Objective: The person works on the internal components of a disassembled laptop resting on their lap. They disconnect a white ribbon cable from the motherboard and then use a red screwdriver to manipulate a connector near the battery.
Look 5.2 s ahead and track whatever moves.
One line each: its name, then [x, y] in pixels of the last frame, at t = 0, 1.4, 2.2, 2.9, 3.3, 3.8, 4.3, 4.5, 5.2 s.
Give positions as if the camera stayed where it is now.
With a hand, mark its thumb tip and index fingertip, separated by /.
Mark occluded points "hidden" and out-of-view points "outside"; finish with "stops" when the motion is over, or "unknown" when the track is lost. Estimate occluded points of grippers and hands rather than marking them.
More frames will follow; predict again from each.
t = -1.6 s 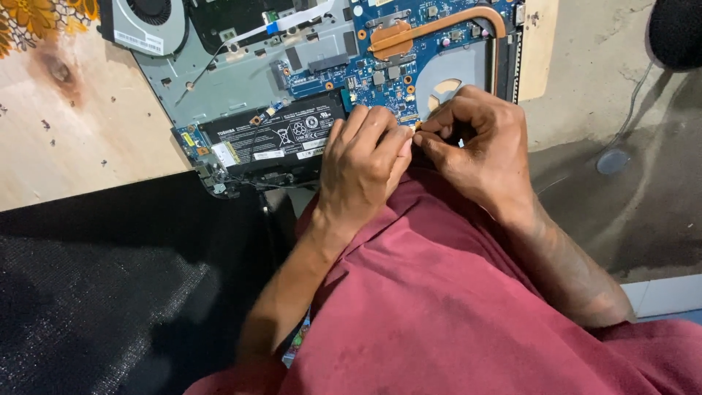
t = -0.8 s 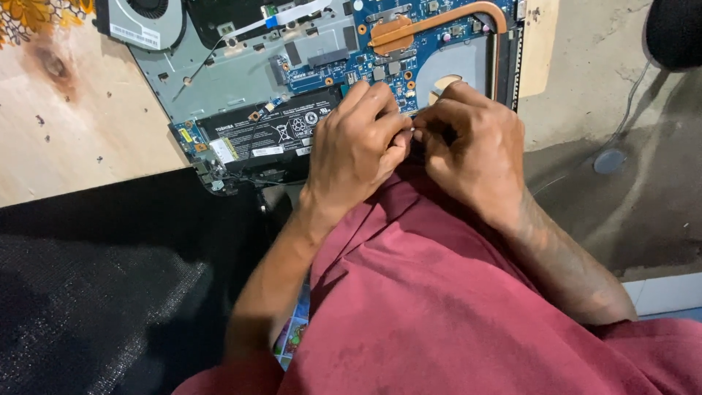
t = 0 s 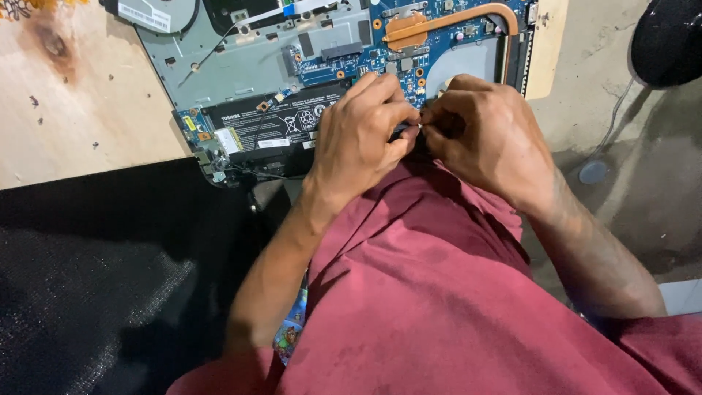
left hand: [412, 122]/[407, 118] [404, 129]/[392, 134] [402, 159]/[382, 174] [404, 138]/[392, 157] [403, 140]/[393, 157] [401, 139]/[401, 146] [401, 143]/[401, 150] [400, 146]/[404, 143] [408, 137]/[404, 140]
right hand: [431, 127]/[432, 128] [414, 132]/[431, 121] [424, 132]/[424, 126] [427, 128]/[422, 127] [421, 131]/[422, 129] [418, 132]/[423, 126] [421, 138]/[417, 132] [419, 146]/[412, 129] [421, 133]/[419, 126]

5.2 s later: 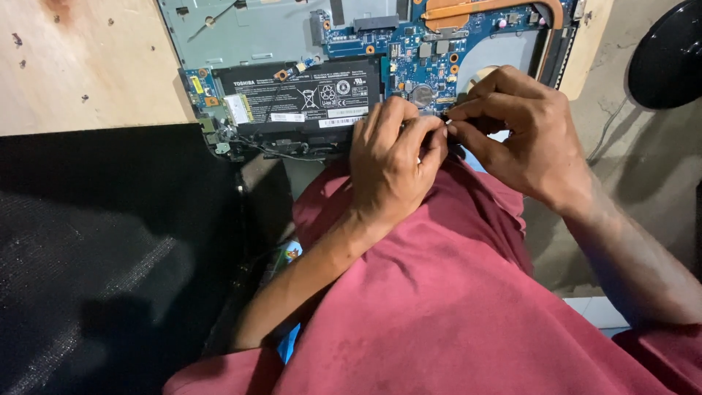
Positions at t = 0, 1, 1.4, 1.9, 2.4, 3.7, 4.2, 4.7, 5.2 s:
black cable with wide white connector: hidden hidden hidden [389, 171] [405, 159] hidden hidden hidden hidden
thin black wire with small white plug and yellow tag: [448, 122] [446, 119] [444, 118] [408, 129] [412, 130] [451, 92] [455, 87] stops
left hand: [436, 125]/[432, 128] [439, 120]/[426, 131] [436, 125]/[426, 130] [400, 137]/[395, 144] [409, 139]/[407, 143] [450, 99]/[447, 104] [450, 92]/[451, 93] [451, 90]/[455, 90] [451, 92]/[456, 87]
right hand: [451, 122]/[449, 115] [452, 120]/[450, 112] [457, 120]/[458, 108] [424, 126]/[429, 126] [419, 136]/[423, 127] [456, 80]/[464, 81] [459, 78]/[464, 82] [464, 79]/[468, 85] [470, 75]/[472, 85]

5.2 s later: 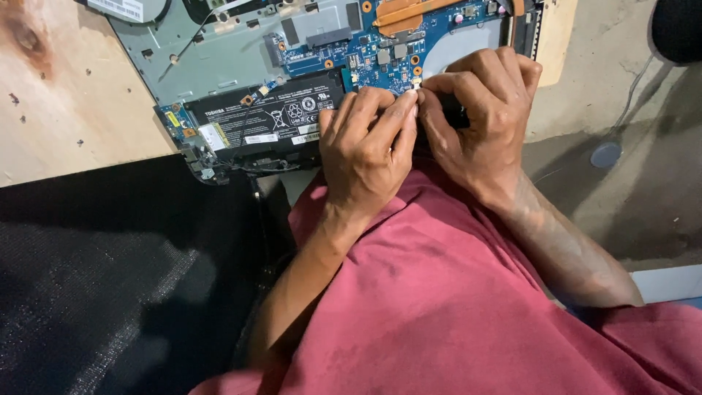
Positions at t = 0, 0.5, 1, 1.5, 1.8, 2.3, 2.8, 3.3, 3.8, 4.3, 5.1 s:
left hand: [409, 99]/[413, 94] [402, 88]/[402, 79] [411, 82]/[405, 88] [416, 78]/[407, 85] [410, 80]/[405, 90] [405, 87]/[401, 90] [412, 104]/[400, 104] [409, 96]/[406, 106] [408, 98]/[404, 103] [413, 100]/[408, 100] [405, 97]/[404, 103]
right hand: [424, 81]/[429, 90] [422, 82]/[427, 87] [419, 83]/[429, 87] [422, 85]/[430, 79] [425, 76]/[426, 72] [422, 80]/[419, 75] stops

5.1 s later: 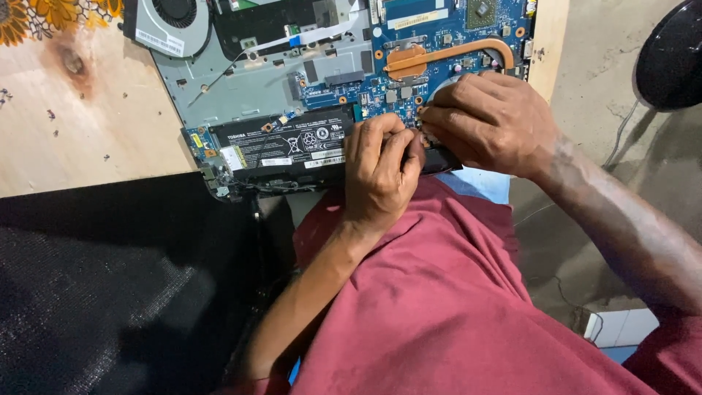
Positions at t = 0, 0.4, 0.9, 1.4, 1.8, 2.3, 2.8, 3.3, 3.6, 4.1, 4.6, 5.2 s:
left hand: [411, 131]/[410, 137] [410, 132]/[411, 137] [412, 132]/[412, 134] [413, 130]/[413, 138] [410, 134]/[409, 117] [409, 131]/[408, 119] [407, 132]/[407, 123] [405, 133]/[407, 120] [405, 126]/[406, 125] [407, 132]/[406, 131] [411, 125]/[412, 136] [418, 134]/[419, 137]
right hand: [423, 125]/[421, 113] [423, 124]/[421, 114] [423, 126]/[422, 113] [423, 124]/[425, 112] [418, 128]/[426, 118] [416, 128]/[433, 122] [416, 121]/[423, 118] [423, 124]/[423, 116] [426, 126]/[421, 117] [423, 128]/[422, 116] [427, 122]/[423, 117] [426, 129]/[426, 124]

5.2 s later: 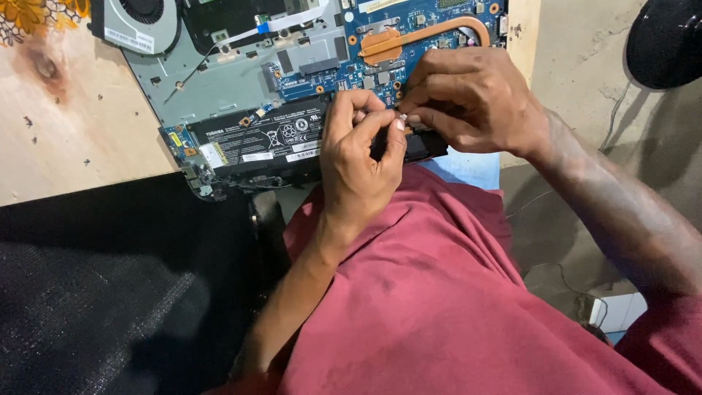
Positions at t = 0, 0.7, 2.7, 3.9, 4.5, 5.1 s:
black cable with wide white connector: hidden hidden hidden [369, 191] [367, 177] [341, 186]
thin black wire with small white plug and yellow tag: [403, 117] [401, 125] [343, 165] [385, 184] [395, 164] [373, 159]
left hand: [395, 118]/[395, 121] [389, 127]/[398, 123] [337, 172]/[349, 161] [377, 175]/[384, 185] [386, 161]/[394, 168] [370, 164]/[366, 165]
right hand: [402, 113]/[403, 108] [413, 116]/[418, 113] [456, 166]/[462, 122] [447, 159]/[458, 117] [450, 158]/[464, 117] [475, 155]/[477, 140]

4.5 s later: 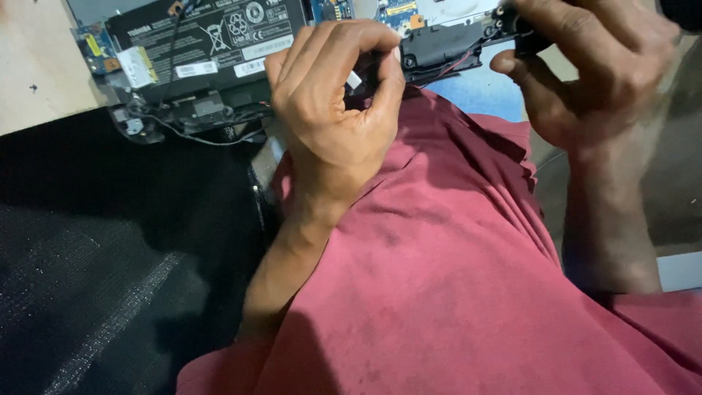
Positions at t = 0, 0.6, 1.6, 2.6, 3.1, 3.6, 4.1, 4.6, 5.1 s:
black cable with wide white connector: [353, 80] [299, 69] [312, 118] [355, 60] [359, 55] [353, 37] [345, 35] [143, 11] [134, 1]
thin black wire with small white plug and yellow tag: [399, 46] [355, 15] [331, 82] [359, 126] [359, 126] [359, 126] [359, 126] [334, 130] [316, 145]
left hand: [386, 55]/[397, 54] [353, 35]/[341, 22] [332, 96]/[319, 68] [332, 63]/[331, 83] [329, 85]/[345, 71] [337, 60]/[339, 36] [327, 53]/[326, 23] [174, 22]/outside [163, 24]/outside
right hand: [494, 67]/outside outside [337, 84]/[339, 77] [342, 96]/[366, 71] [355, 82]/[370, 68] [365, 59]/[359, 48] [434, 23]/[433, 26] [353, 143]/[348, 123] [346, 162]/[335, 158]

